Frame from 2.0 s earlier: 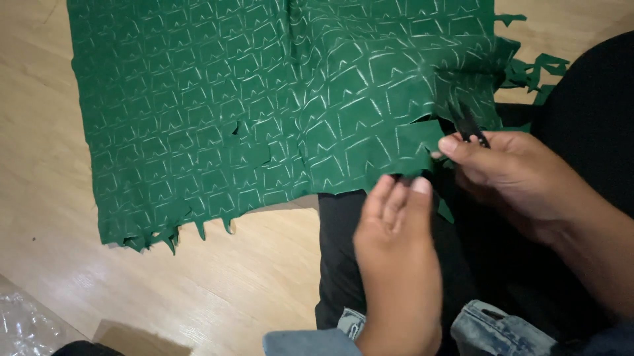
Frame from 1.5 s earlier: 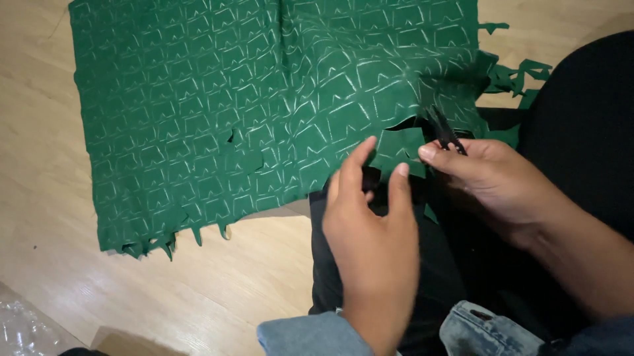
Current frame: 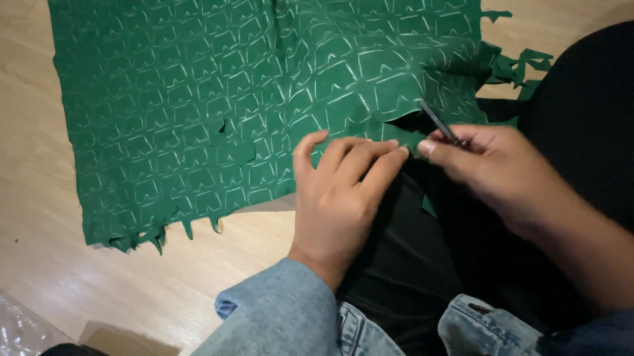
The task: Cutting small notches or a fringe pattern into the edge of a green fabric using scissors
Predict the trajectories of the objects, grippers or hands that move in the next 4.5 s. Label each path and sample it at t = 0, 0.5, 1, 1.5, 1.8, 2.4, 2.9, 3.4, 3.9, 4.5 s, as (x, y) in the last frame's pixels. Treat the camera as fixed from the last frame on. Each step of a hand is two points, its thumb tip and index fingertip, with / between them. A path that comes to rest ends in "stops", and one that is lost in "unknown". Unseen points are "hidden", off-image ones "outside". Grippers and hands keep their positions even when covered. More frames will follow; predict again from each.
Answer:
green fabric with white chalk markings: (271, 84) (269, 86) (269, 79) (269, 68) (265, 60) (204, 76) (219, 59) (222, 41) (225, 66) (208, 66)
small black scissors (thread snips): (445, 130) (452, 127) (444, 122) (454, 120) (449, 128) (445, 116) (438, 101) (408, 55) (353, 48) (389, 67)
left hand: (390, 155)/(402, 153) (386, 151)/(400, 153) (404, 151)/(413, 143) (406, 153)/(417, 149) (407, 152)/(417, 147) (404, 137)/(407, 134) (367, 114)/(370, 111) (352, 113)/(360, 85) (305, 87)/(319, 66) (320, 119)/(317, 104)
right hand: (426, 151)/(418, 149) (428, 140)/(425, 146) (426, 135)/(420, 133) (430, 125)/(429, 138) (414, 137)/(418, 135) (419, 143)/(437, 149) (410, 125)/(424, 139) (386, 81)/(391, 98) (337, 54)/(353, 65) (341, 56)/(355, 93)

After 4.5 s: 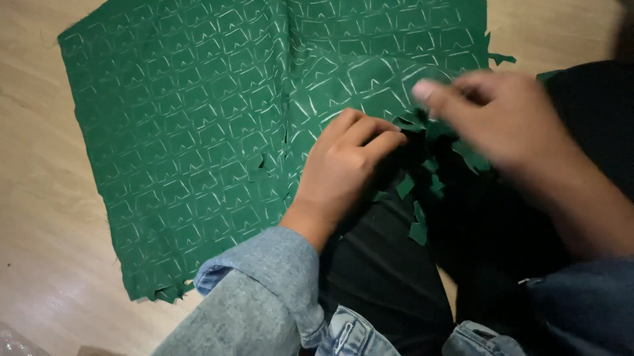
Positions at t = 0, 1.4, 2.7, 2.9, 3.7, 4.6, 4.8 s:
small black scissors (thread snips): (470, 95) (432, 155) (420, 152) (421, 153) (412, 153) (409, 165) (409, 165)
left hand: (397, 149)/(400, 137) (387, 171)/(394, 161) (386, 167)/(398, 160) (385, 167)/(398, 161) (382, 168)/(398, 166) (388, 174)/(399, 171) (390, 175)/(399, 171)
right hand: (418, 89)/(428, 120) (420, 145)/(436, 191) (419, 141)/(435, 188) (423, 145)/(443, 192) (409, 146)/(432, 185) (408, 159)/(435, 189) (408, 160)/(431, 190)

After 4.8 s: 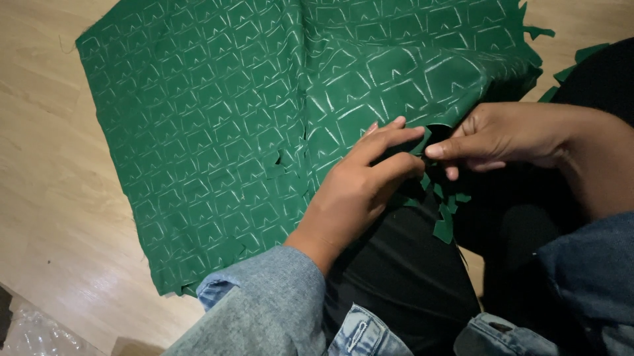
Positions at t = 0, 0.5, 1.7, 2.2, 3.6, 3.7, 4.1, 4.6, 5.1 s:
green fabric with white chalk markings: (295, 109) (296, 109) (294, 112) (294, 113) (295, 133) (295, 133) (290, 133) (282, 132) (284, 131)
small black scissors (thread snips): (430, 158) (427, 161) (475, 135) (490, 139) (450, 176) (448, 176) (446, 189) (456, 190) (448, 189)
left hand: (410, 173)/(420, 168) (412, 178)/(418, 177) (417, 195)/(430, 192) (436, 208)/(440, 204) (410, 188)/(411, 180) (412, 195)/(413, 188) (412, 197)/(412, 190) (416, 202)/(414, 198) (413, 206)/(418, 200)
right hand: (428, 154)/(454, 185) (425, 157)/(454, 186) (454, 165)/(464, 169) (477, 175)/(474, 178) (456, 170)/(441, 215) (454, 170)/(443, 215) (451, 184)/(446, 227) (457, 183)/(457, 230) (449, 180)/(466, 231)

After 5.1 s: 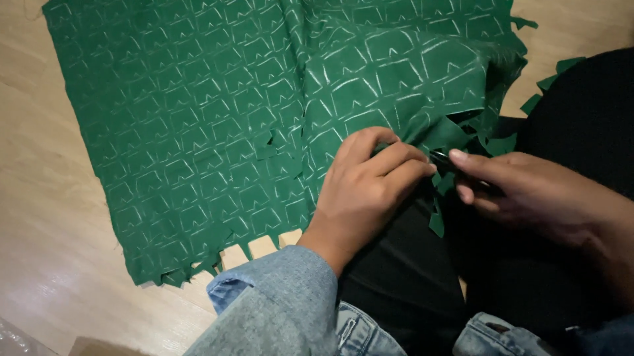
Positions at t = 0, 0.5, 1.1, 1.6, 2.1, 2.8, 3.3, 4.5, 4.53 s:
small black scissors (thread snips): (450, 162) (447, 162) (442, 161) (442, 158) (500, 122) (507, 118) (498, 134) (537, 116) (537, 116)
left hand: (424, 171)/(428, 166) (424, 170)/(431, 169) (426, 171)/(431, 169) (432, 172)/(431, 171) (431, 170)/(426, 174) (409, 183)/(438, 173) (404, 179)/(426, 158) (425, 161)/(462, 140) (427, 161)/(461, 142)
right hand: (451, 153)/(467, 204) (447, 149)/(466, 197) (440, 150)/(463, 192) (442, 147)/(460, 193) (510, 109)/(496, 157) (470, 143)/(490, 147) (467, 154)/(483, 162) (505, 132)/(506, 146) (506, 132)/(508, 145)

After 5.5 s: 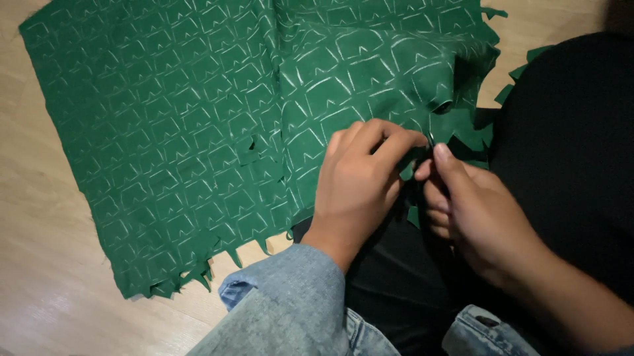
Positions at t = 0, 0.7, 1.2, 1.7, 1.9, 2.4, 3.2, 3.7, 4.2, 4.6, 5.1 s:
left hand: (399, 164)/(423, 144) (410, 162)/(417, 151) (410, 161)/(414, 153) (401, 163)/(415, 155) (400, 163)/(413, 156) (403, 159)/(412, 159) (418, 156)/(418, 158) (412, 157)/(418, 159) stops
right hand: (438, 147)/(421, 176) (441, 153)/(423, 184) (440, 149)/(423, 182) (441, 149)/(421, 181) (441, 149)/(423, 184) (439, 144)/(421, 178) (440, 142)/(424, 176) (439, 143)/(424, 177) (438, 135)/(426, 173) (438, 137)/(426, 172) (440, 131)/(428, 167)

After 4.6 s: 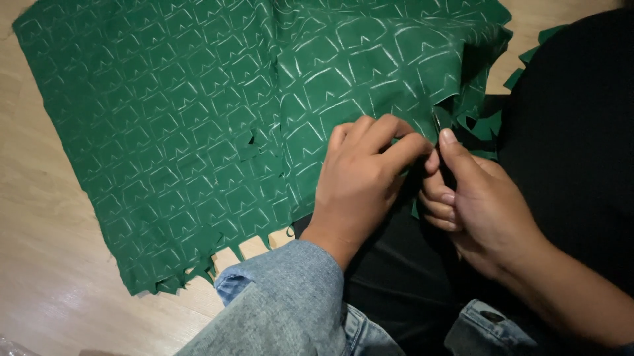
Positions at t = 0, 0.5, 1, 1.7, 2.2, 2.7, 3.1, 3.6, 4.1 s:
left hand: (416, 153)/(423, 157) (412, 154)/(422, 154) (413, 156)/(423, 156) (404, 158)/(422, 155) (403, 160)/(422, 154) (417, 158)/(422, 151) (422, 157)/(423, 157) (395, 165)/(422, 155) (401, 159)/(425, 155)

